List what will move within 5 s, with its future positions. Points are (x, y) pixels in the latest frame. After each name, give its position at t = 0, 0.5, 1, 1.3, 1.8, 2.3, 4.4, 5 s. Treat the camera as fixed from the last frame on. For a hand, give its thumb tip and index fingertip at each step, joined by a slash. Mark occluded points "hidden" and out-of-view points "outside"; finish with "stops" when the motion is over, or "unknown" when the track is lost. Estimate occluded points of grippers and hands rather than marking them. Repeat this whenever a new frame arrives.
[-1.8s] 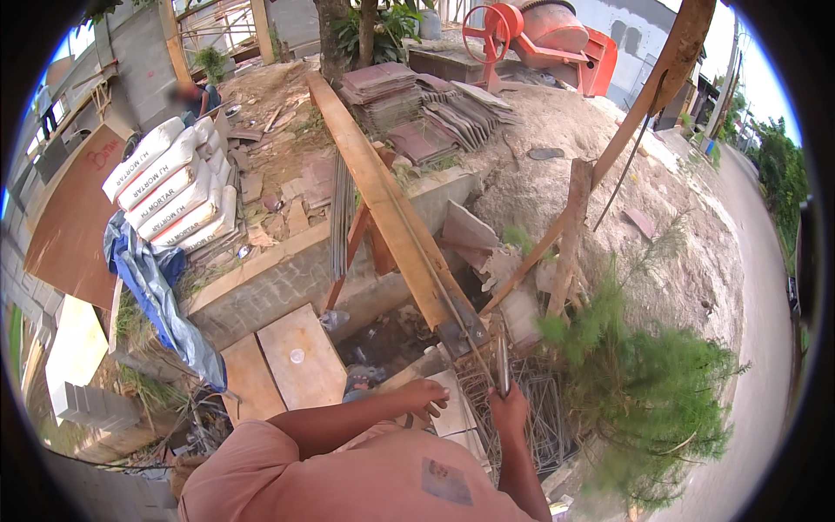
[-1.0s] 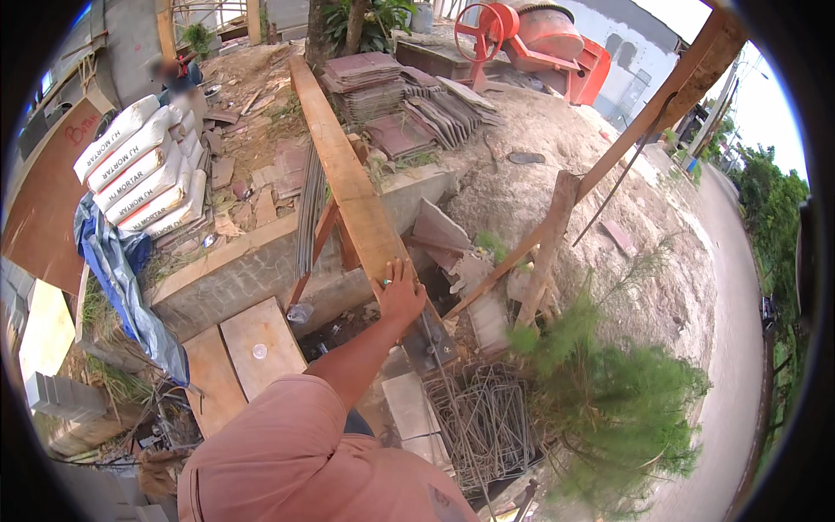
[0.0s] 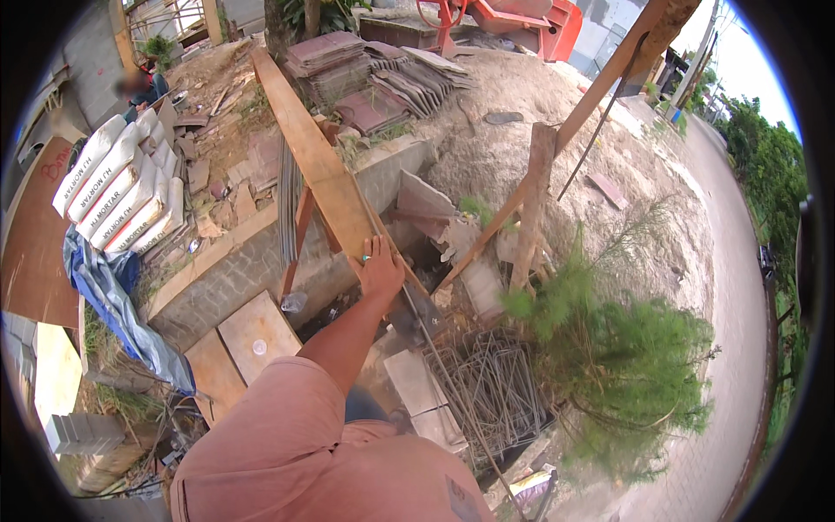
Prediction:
steel rebar rod: (429, 343) (424, 345) (433, 349) (439, 353) (431, 353) (425, 343) (401, 352) (398, 336)
chrome-handled rebar bending wrench: hidden (558, 457) (501, 359) (506, 334) (504, 332) (495, 310) (471, 353) (472, 359)
left hand: (395, 259)/(379, 239) (389, 255)/(378, 235) (394, 257)/(383, 238) (396, 258)/(385, 238) (392, 258)/(382, 237) (372, 247)/(354, 229) (317, 514)/(315, 511) (302, 498)/(295, 502)
right hand: outside/(534, 520) (546, 484)/(555, 493) (496, 365)/(505, 359) (506, 340)/(509, 333) (534, 327)/(536, 323) (552, 306)/(554, 304) (510, 388)/(527, 386) (505, 398)/(523, 398)

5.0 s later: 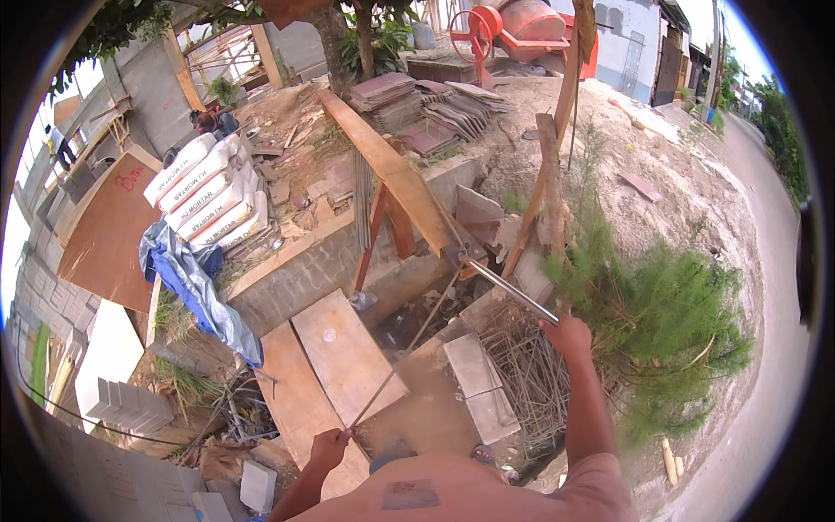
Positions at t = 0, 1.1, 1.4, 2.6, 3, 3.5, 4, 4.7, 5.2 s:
steel rebar rod: (453, 281) (442, 275) (449, 274) (451, 273) (387, 160) (424, 196) (452, 257) (465, 248) (464, 244)
chrome-handled rebar bending wrench: (511, 290) (490, 316) (498, 312) (504, 317) (573, 209) (534, 226) (536, 278) (535, 298) (534, 302)
left hand: (351, 433)/(343, 442) (330, 324)/(328, 328) (344, 319)/(337, 326) (361, 310)/(356, 312) (305, 285)/(300, 297) (304, 331)/(299, 344) (327, 323)/(316, 333) (339, 278)/(327, 285) (338, 271)/(325, 276)
right hand: (542, 323)/(561, 330) (492, 369)/(499, 388) (508, 363)/(520, 378) (505, 367)/(521, 379) (554, 293)/(564, 303) (549, 293)/(561, 293) (536, 333)/(547, 337) (526, 351)/(537, 359) (522, 355)/(531, 363)

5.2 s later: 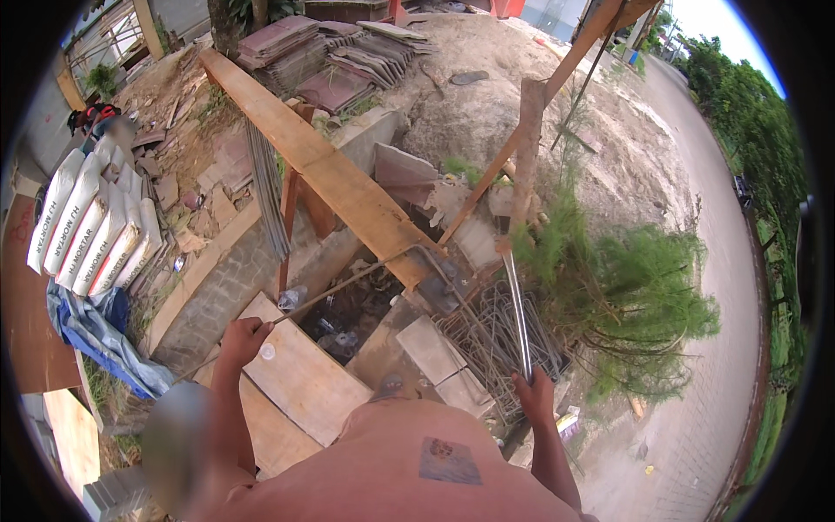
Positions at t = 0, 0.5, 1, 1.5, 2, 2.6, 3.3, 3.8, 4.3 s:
chrome-handled rebar bending wrench: (518, 313) (517, 313) (517, 313) (517, 310) (531, 309) (527, 303) (519, 287) (498, 257) (499, 253)
left hand: (271, 326)/(256, 336) (272, 324)/(258, 335) (272, 325)/(257, 336) (273, 324)/(258, 335) (272, 321)/(258, 332) (269, 323)/(255, 334) (269, 326)/(254, 337) (378, 368)/(367, 356) (526, 435)/(532, 446)
right hand: (517, 377)/(526, 382) (516, 377)/(526, 382) (514, 376)/(526, 384) (515, 375)/(525, 381) (553, 367)/(562, 370) (584, 302)/(584, 298) (570, 266)/(569, 261) (547, 247)/(551, 243) (556, 251)/(560, 248)

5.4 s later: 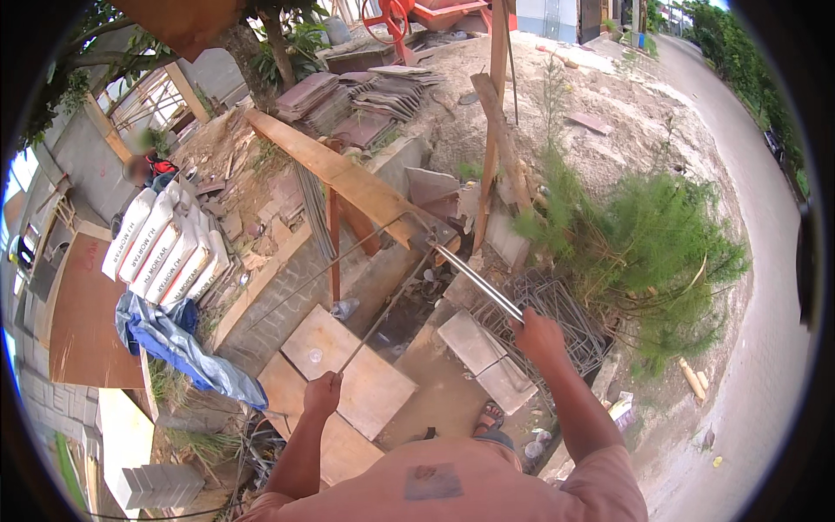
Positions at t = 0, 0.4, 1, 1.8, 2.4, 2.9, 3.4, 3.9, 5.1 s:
steel rebar rod: (421, 223) (425, 223) (427, 224) (440, 221) (428, 222) (439, 222) (449, 221) (460, 219) (368, 65)
chrome-handled rebar bending wrench: (480, 283) (481, 284) (473, 293) (499, 290) (482, 291) (480, 289) (495, 289) (525, 286) (548, 211)
left hand: (340, 376)/(334, 382) (337, 369)/(331, 376) (330, 336)/(328, 341) (301, 303)/(298, 310) (349, 313)/(347, 318) (361, 304)/(359, 310) (357, 275)/(352, 272) (341, 288)/(340, 294) (338, 115)/(354, 114)
right hand: (515, 321)/(531, 323) (509, 322)/(529, 333) (492, 344)/(511, 355) (519, 342)/(537, 356) (502, 339)/(521, 354) (496, 340)/(517, 356) (511, 349)/(537, 348) (538, 342)/(548, 348) (510, 278)/(511, 287)

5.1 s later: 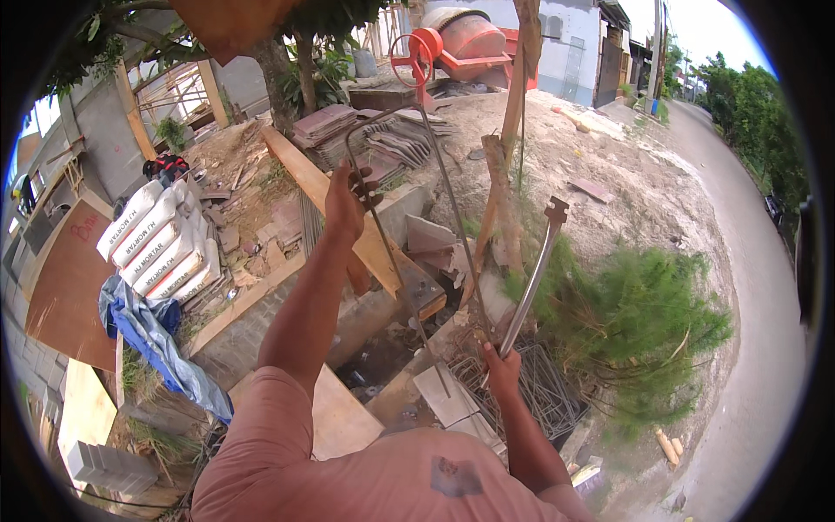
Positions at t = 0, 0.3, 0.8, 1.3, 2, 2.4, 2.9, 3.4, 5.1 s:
steel rebar rod: (384, 115) (368, 60) (357, 50) (356, 51) (391, 36) (422, 62) (468, 86) (448, 87) (337, 163)
chrome-handled rebar bending wrench: (534, 282) (553, 252) (553, 254) (508, 257) (523, 297) (532, 342) (512, 339) (513, 291) (492, 314)
left hand: (346, 162)/(361, 163) (364, 65)/(358, 82) (335, 44)/(343, 42) (327, 56)/(378, 58) (348, 13)/(411, 24) (432, 60)/(419, 67) (464, 78)/(457, 82) (457, 91)/(443, 99) (326, 175)/(321, 178)
right hand: (487, 343)/(487, 351) (494, 319)/(494, 328) (474, 303)/(470, 297) (468, 290)/(472, 286) (476, 314)/(473, 323) (472, 317)/(468, 326) (490, 317)/(479, 320) (486, 292)/(478, 299) (479, 328)/(469, 341)

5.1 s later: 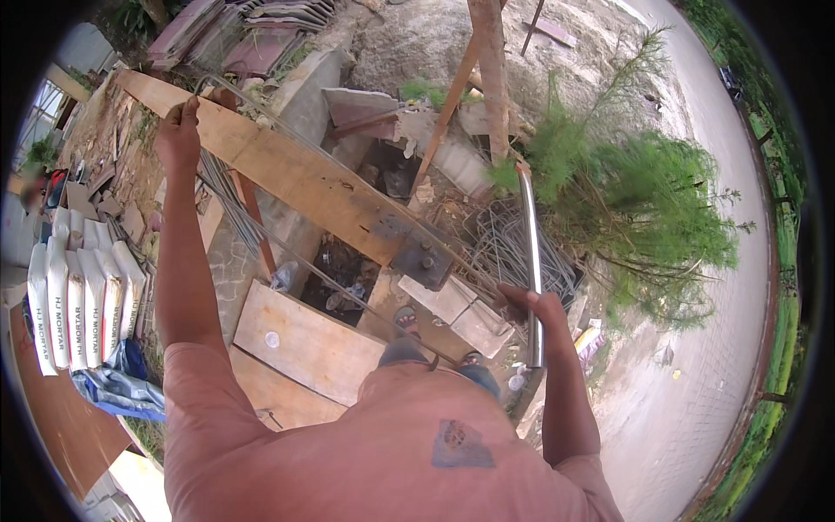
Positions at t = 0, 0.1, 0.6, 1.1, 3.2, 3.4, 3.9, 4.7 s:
steel rebar rod: (201, 85) hidden (57, 171) (59, 97) (253, 134) (249, 134) stops
chrome-handled rebar bending wrench: (534, 258) (549, 247) (506, 213) (539, 177) (550, 266) (536, 270) (540, 236) (531, 224)
left hand: (195, 103)/(191, 110) (107, 29)/(111, 39) (48, 180)/(81, 159) (57, 96)/(88, 92) (278, 148)/(250, 136) (271, 141)/(246, 130) (271, 140)/(247, 128) (264, 141)/(244, 131)
right hand: (531, 296)/(504, 291) (542, 285)/(514, 275) (475, 249)/(463, 244) (523, 207)/(510, 208) (567, 300)/(580, 305) (580, 273)/(589, 274) (567, 206)/(567, 203) (562, 198)/(560, 194)

